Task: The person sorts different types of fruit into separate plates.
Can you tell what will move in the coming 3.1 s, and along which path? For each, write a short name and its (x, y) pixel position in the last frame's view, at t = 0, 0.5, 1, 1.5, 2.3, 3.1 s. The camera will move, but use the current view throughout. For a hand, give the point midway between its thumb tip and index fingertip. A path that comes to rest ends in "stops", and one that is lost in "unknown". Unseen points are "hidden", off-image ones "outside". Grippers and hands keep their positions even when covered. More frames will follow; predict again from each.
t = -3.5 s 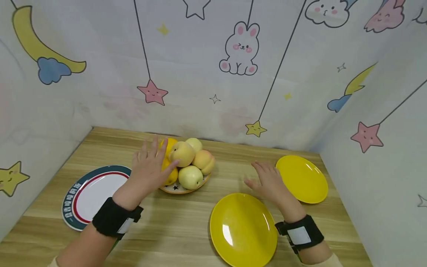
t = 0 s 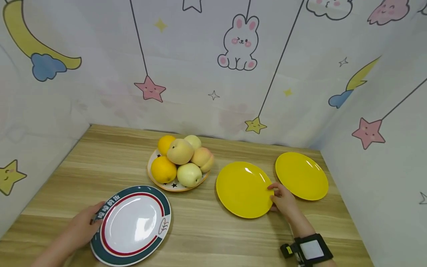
white plate with green and red rim: (131, 225) (145, 229) (153, 231) (152, 233) (161, 234) (162, 233)
yellow plate: (246, 190) (245, 180) (244, 174) (243, 171) stops
left hand: (104, 210) (118, 212) (126, 213) (126, 216) (134, 217) (135, 216)
right hand: (265, 192) (262, 186) (261, 182) (260, 179) (259, 176) (259, 175)

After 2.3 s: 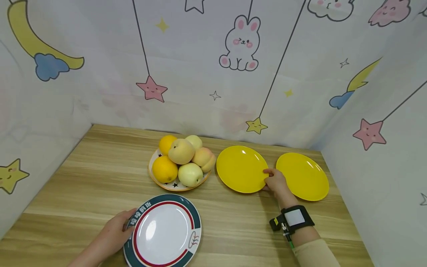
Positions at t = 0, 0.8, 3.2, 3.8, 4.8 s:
yellow plate: (303, 177) (303, 177) (298, 214) (277, 232) (251, 234)
right hand: (260, 177) (259, 175) (319, 218) (298, 226) (271, 221)

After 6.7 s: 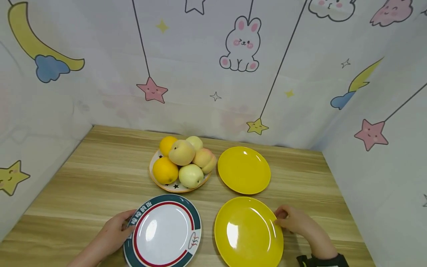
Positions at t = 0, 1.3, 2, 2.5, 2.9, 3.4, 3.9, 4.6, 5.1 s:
pale yellow peach: (182, 153) (182, 153) (180, 153) (180, 154) (179, 151) (176, 150) (174, 161) (170, 185) (166, 199)
right hand: (270, 214) (177, 148) (164, 151) (166, 155) (166, 152) (164, 153) (162, 164) (158, 187) (154, 201)

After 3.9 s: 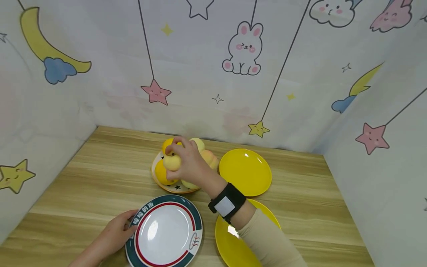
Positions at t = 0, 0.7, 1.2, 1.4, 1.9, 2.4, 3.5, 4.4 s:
pale yellow peach: (176, 162) (172, 186) (167, 199) (166, 202) (163, 206) (163, 211) (162, 219) (148, 223)
right hand: (164, 164) (161, 187) (156, 201) (154, 205) (152, 209) (152, 213) (150, 222) (147, 221)

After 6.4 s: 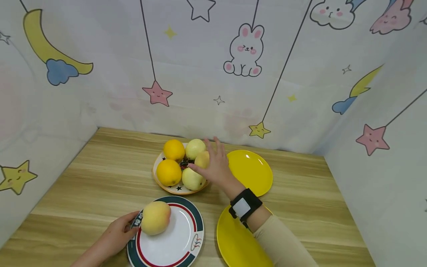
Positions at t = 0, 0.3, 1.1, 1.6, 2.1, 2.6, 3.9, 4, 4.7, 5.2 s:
yellow peach with pink blush: (204, 162) (204, 162) (206, 160) (205, 160) (205, 159) (206, 159) (215, 157) (215, 157) (212, 165) (202, 176)
right hand: (194, 150) (199, 148) (196, 151) (196, 152) (195, 156) (196, 156) (207, 151) (207, 152) (202, 161) (192, 172)

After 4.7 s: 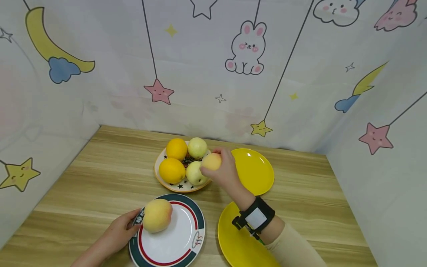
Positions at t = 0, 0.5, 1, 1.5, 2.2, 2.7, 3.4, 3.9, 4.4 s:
yellow peach with pink blush: (213, 163) (203, 174) (193, 187) (188, 199) (186, 213) (183, 218) (182, 222) stops
right hand: (203, 159) (194, 170) (182, 185) (177, 198) (174, 215) (171, 220) stops

